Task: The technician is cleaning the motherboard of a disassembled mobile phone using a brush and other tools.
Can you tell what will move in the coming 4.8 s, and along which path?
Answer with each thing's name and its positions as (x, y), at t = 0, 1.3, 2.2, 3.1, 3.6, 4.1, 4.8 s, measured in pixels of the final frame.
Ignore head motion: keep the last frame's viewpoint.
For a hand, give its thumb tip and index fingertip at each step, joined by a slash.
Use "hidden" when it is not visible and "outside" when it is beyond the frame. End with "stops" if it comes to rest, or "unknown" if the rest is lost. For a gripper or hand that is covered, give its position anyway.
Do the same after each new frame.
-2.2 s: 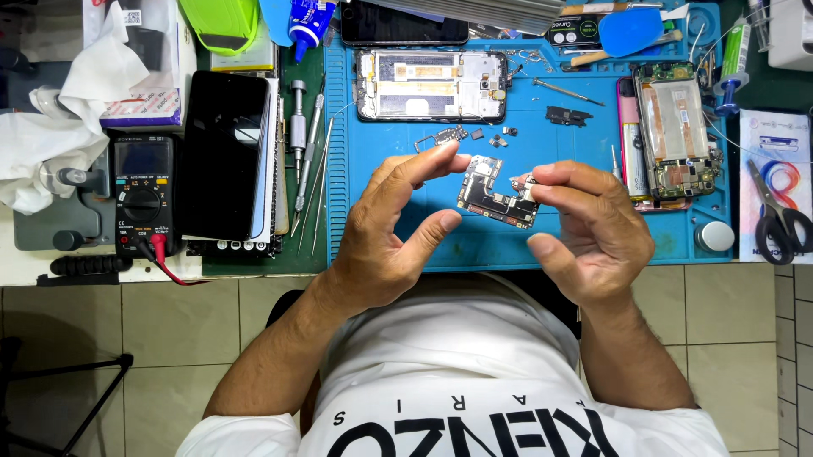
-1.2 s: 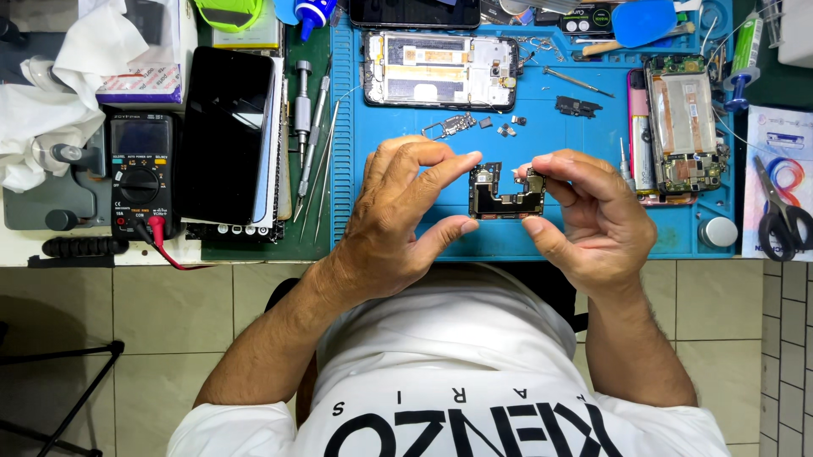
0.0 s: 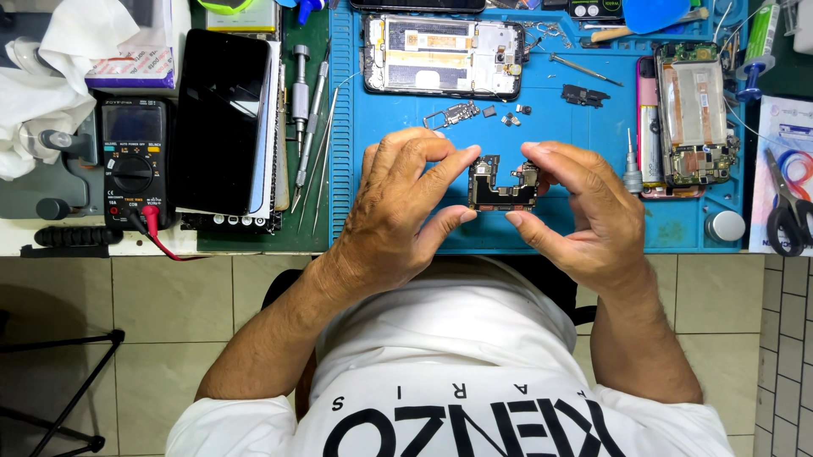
black phone motherboard: (503, 193) (505, 197) (501, 193) (519, 214) (519, 178) hidden hidden
black-handled scissors: (788, 203) (788, 203) (788, 203) (788, 203) (788, 203) (788, 203) (736, 183)
left hand: (476, 209)/(474, 150) (475, 209)/(472, 153) (472, 192)/(468, 186) (480, 192)/(482, 200) (320, 125)/(317, 115) (648, 212)/(618, 203) (776, 243)/(793, 246)
right hand: (511, 209)/(536, 154) (515, 206)/(538, 159) (532, 194)/(514, 180) (566, 213)/(490, 181) (504, 217)/(544, 126) (484, 228)/(492, 156) (527, 227)/(542, 164)

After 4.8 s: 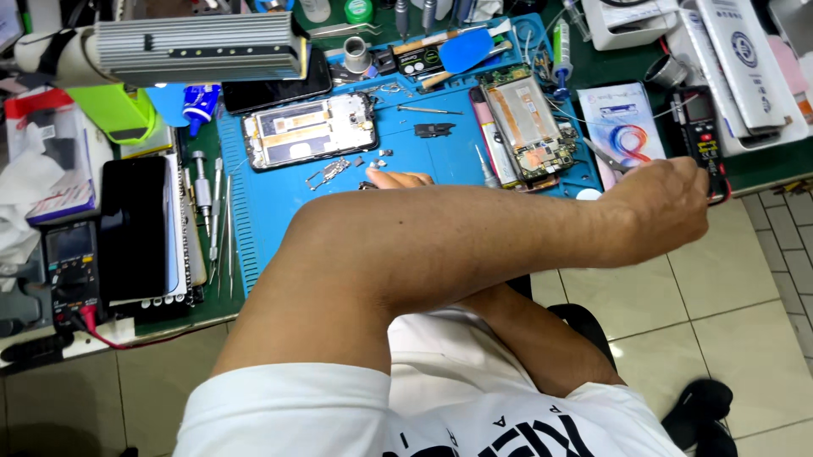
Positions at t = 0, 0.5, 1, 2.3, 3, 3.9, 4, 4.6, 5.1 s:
black phone motherboard: hidden (380, 203) (383, 203) (374, 242) stops
black-handled scissors: (615, 164) (467, 211) (288, 267) (337, 256) (356, 281) (366, 290) stops
left hand: (659, 206)/(679, 205) (652, 209)/(629, 237) (270, 300)/(265, 290) (327, 287)/(307, 276) (336, 316)/(318, 294) (345, 325)/(323, 301) (345, 323)/(322, 298) (341, 319)/(320, 306) (339, 317)/(328, 301)
right hand: (399, 249)/(397, 194) (362, 229)/(383, 166) (362, 232)/(393, 159) (367, 284)/(359, 206) (368, 239)/(366, 236) (386, 258)/(392, 251) (389, 253)/(393, 251) (397, 254)/(398, 254) (614, 162)/(606, 167)

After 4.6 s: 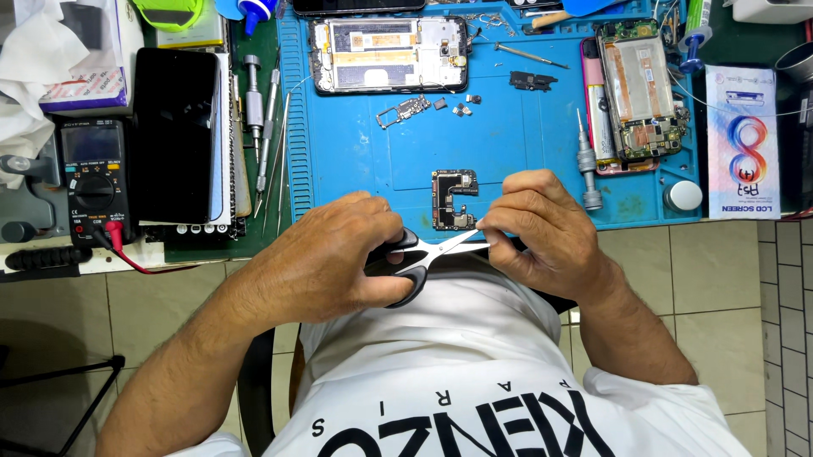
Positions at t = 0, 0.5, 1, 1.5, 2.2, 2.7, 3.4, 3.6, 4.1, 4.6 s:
black phone motherboard: (447, 199) (447, 199) (447, 199) (447, 199) (451, 179) (470, 142) stops
black-handled scissors: (429, 254) (427, 251) (385, 193) (372, 206) (391, 200) (415, 217) stops
left hand: (405, 283)/(382, 264) (402, 280)/(391, 260) (394, 232)/(356, 224) (385, 245)/(349, 237) (402, 237)/(388, 222) (421, 256)/(383, 252) (415, 250)/(380, 250) stops
right hand: (487, 224)/(486, 224) (751, 162)/(733, 166) (607, 169)/(633, 133) (446, 241)/(452, 151) (446, 205)/(470, 139) (455, 178)/(501, 114) (456, 179)/(502, 121) (455, 178)/(499, 122) (453, 178)/(495, 127) (453, 179)/(495, 128)

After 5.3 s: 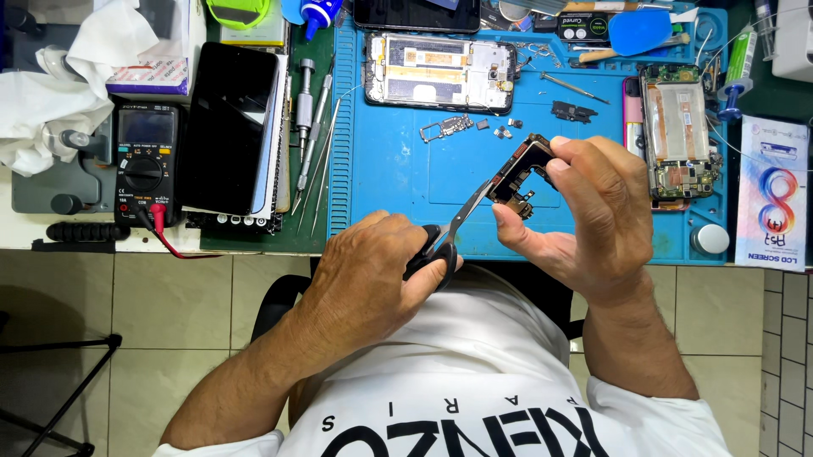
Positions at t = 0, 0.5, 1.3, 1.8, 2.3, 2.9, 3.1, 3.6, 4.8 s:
black phone motherboard: (520, 171) (518, 174) (517, 174) (509, 180) (503, 189) (489, 202) stops
black-handled scissors: (448, 231) (447, 233) (423, 222) (377, 178) (376, 176) (454, 250) (465, 280) (448, 271) (356, 142)
left hand: (446, 265)/(408, 273) (442, 267)/(405, 275) (437, 252)/(385, 267) (382, 202)/(343, 205) (386, 200)/(342, 212) (429, 257)/(409, 247) (417, 262)/(418, 287) (433, 296)/(391, 279) (370, 167)/(348, 158)
right hand: (500, 204)/(557, 167) (501, 206)/(558, 181) (499, 205)/(557, 182) (493, 210)/(545, 175) (486, 216)/(533, 181) (499, 249)/(507, 223) (505, 280)/(504, 284) (573, 266)/(583, 270) (488, 232)/(521, 163)

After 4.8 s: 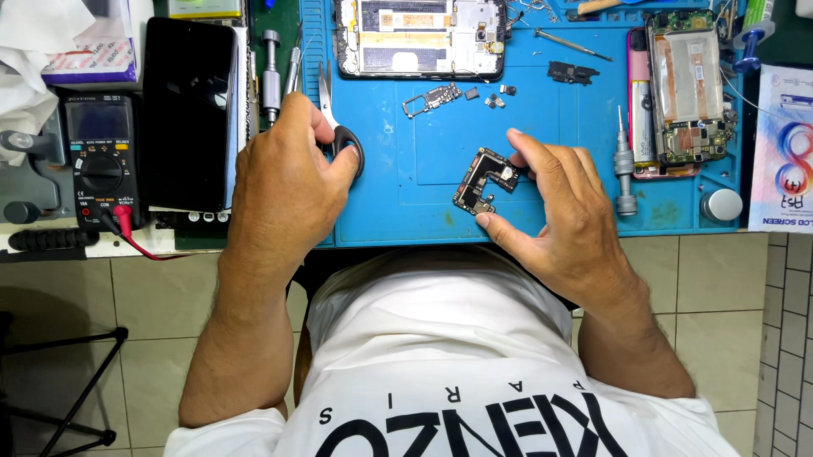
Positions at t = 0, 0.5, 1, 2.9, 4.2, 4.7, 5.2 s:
black phone motherboard: (480, 179) (475, 182) (471, 185) (503, 241) (477, 189) stops
left hand: (349, 149)/(323, 141) (445, 218)/(452, 144) (455, 218)/(464, 147) outside/(9, 337) (476, 227)/(475, 157) (477, 227)/(474, 161) (484, 227)/(472, 161)
right hand: (481, 213)/(513, 135) (481, 210)/(502, 149) (482, 227)/(499, 152) (570, 220)/(566, 207) unknown

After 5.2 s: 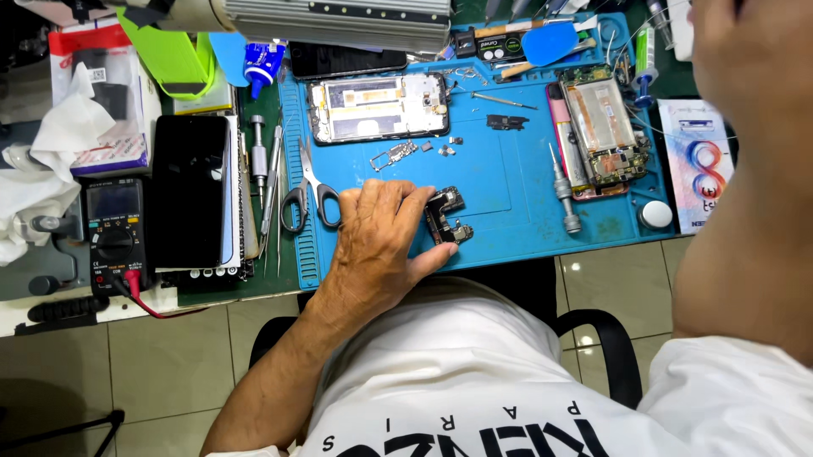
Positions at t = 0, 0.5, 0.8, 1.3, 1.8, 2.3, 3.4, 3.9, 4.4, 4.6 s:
gray-green toothbrush: hidden (517, 234) (501, 231) (499, 227) (499, 227) (518, 231) (516, 222) (511, 215) stops

